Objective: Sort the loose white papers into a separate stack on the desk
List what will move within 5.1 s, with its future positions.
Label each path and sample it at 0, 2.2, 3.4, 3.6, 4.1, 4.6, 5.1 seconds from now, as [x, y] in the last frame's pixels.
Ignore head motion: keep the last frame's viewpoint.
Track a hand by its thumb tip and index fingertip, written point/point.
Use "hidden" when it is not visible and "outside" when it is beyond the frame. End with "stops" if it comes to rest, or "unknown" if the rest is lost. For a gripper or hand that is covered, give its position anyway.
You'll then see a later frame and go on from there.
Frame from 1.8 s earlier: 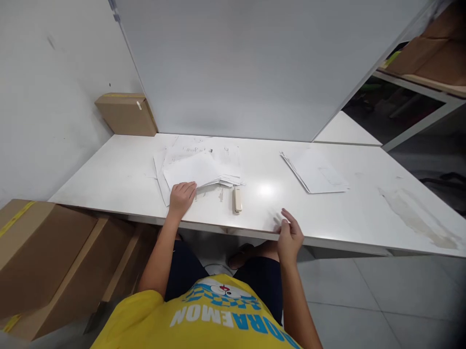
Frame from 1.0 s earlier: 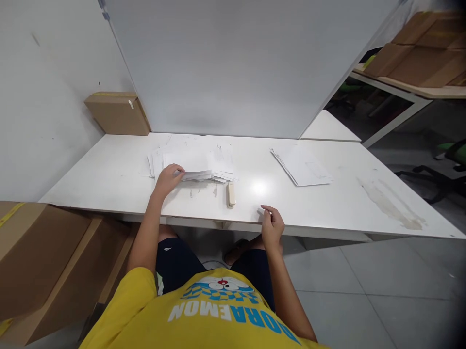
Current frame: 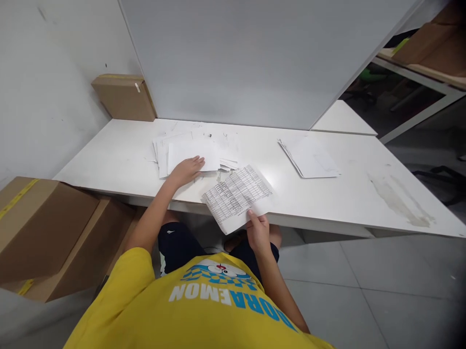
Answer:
white sheets with printed tables: [237, 198] [238, 201] [219, 198] [218, 196] [218, 195] [222, 185] [220, 187]
left hand: [202, 172]/[206, 165] [206, 196]/[209, 192] [193, 194]/[186, 181] [195, 192]/[189, 183] [186, 185]/[182, 179] [193, 182]/[183, 172] [191, 184]/[190, 181]

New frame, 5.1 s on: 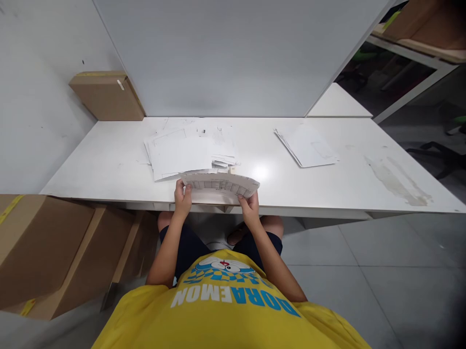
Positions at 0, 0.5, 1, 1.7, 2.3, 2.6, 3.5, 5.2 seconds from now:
white sheets with printed tables: [219, 186] [220, 184] [220, 186] [222, 185] [244, 211] [260, 212] [273, 204] [322, 139]
left hand: [189, 186]/[187, 182] [187, 186]/[187, 188] [189, 183]/[189, 183] [191, 185]/[185, 197] [214, 202]/[214, 202] [229, 206]/[221, 198] [231, 193]/[239, 182] [222, 192]/[239, 179]
right hand: [240, 194]/[241, 187] [245, 188]/[247, 196] [245, 192]/[241, 190] [249, 192]/[249, 182] [265, 211]/[259, 207] [280, 212]/[275, 209] [288, 204]/[284, 203] [330, 159]/[331, 155]

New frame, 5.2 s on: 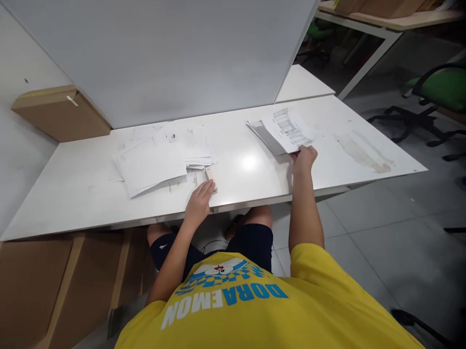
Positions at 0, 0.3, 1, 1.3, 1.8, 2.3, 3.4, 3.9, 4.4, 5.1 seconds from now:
white sheets with framed text: hidden [152, 165] [152, 169] [165, 181] [179, 220] [212, 213] [215, 198] [164, 194] [148, 207] [152, 207]
left hand: [202, 199]/[216, 183] [203, 201]/[216, 185] [172, 187]/[168, 169] [149, 195]/[153, 190] [168, 215]/[172, 217] [161, 190]/[159, 176] [212, 223]/[205, 200] [132, 201]/[129, 195] [106, 206]/[112, 199] [113, 206]/[119, 195]

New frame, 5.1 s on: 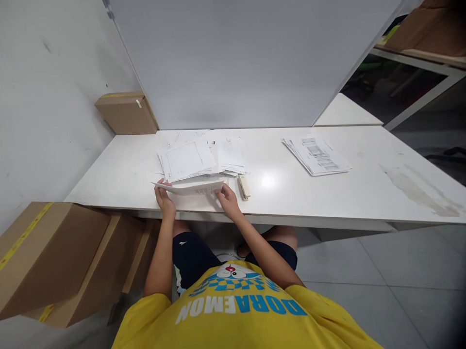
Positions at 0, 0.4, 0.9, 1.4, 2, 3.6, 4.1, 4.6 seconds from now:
white sheets with framed text: [192, 195] [207, 202] [265, 222] [278, 214] [285, 212] [324, 154] [319, 155] [319, 155]
white sheets with rectangular outline: [187, 159] [187, 159] [187, 159] [187, 159] [187, 159] [187, 159] [190, 163] [211, 175]
left hand: [160, 188]/[163, 180] [177, 196]/[175, 209] [229, 213]/[223, 201] [235, 205]/[241, 199] [236, 199]/[251, 184] [238, 199]/[249, 186] [187, 181]/[186, 173] [204, 192]/[206, 190]
right hand: [216, 190]/[214, 189] [234, 205]/[233, 210] [292, 220]/[286, 217] [302, 213]/[297, 212] [308, 209]/[305, 209] [328, 168]/[359, 164] unknown

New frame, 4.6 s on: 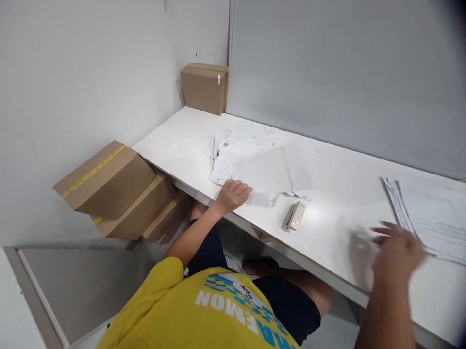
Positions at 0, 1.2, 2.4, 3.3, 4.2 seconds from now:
white sheets with rectangular outline: [261, 174] [242, 180] [302, 258] [334, 268] [342, 272]
left hand: [245, 189]/[248, 188] [215, 179]/[212, 166] [255, 228]/[259, 217] [309, 218]/[313, 207] [304, 211]/[311, 204]

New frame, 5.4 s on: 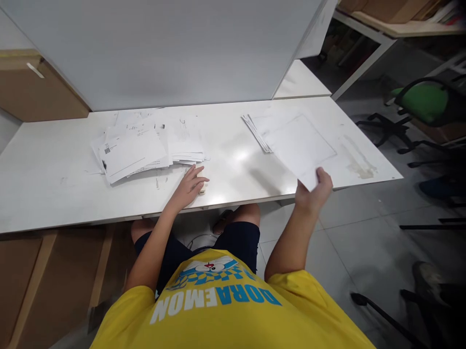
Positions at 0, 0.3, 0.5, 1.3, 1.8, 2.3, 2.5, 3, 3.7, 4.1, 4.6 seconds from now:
white sheets with rectangular outline: [302, 150] [281, 128] [277, 127] [276, 132] stops
white sheets with QR code: [134, 155] [134, 155] [134, 155] [141, 167] [149, 195] [176, 204] [214, 181] [259, 184] [255, 182] [236, 213] [236, 202]
left hand: [204, 182]/[209, 182] [204, 183]/[209, 181] [204, 184]/[210, 181] [136, 187]/[141, 171] [136, 207]/[148, 196] [162, 222]/[169, 210] [173, 224]/[142, 200] [244, 186]/[213, 167] [229, 188]/[222, 177] [206, 211]/[197, 200] [196, 200]/[207, 187]
right hand: [314, 167]/[315, 164] [284, 138]/[287, 134] [278, 143]/[300, 136] [288, 158]/[292, 150] [180, 215]/[178, 202] [187, 210]/[187, 202] [225, 195]/[228, 191] [278, 179]/[281, 169] [276, 184]/[278, 179] [259, 205]/[257, 197] [258, 199]/[258, 190]

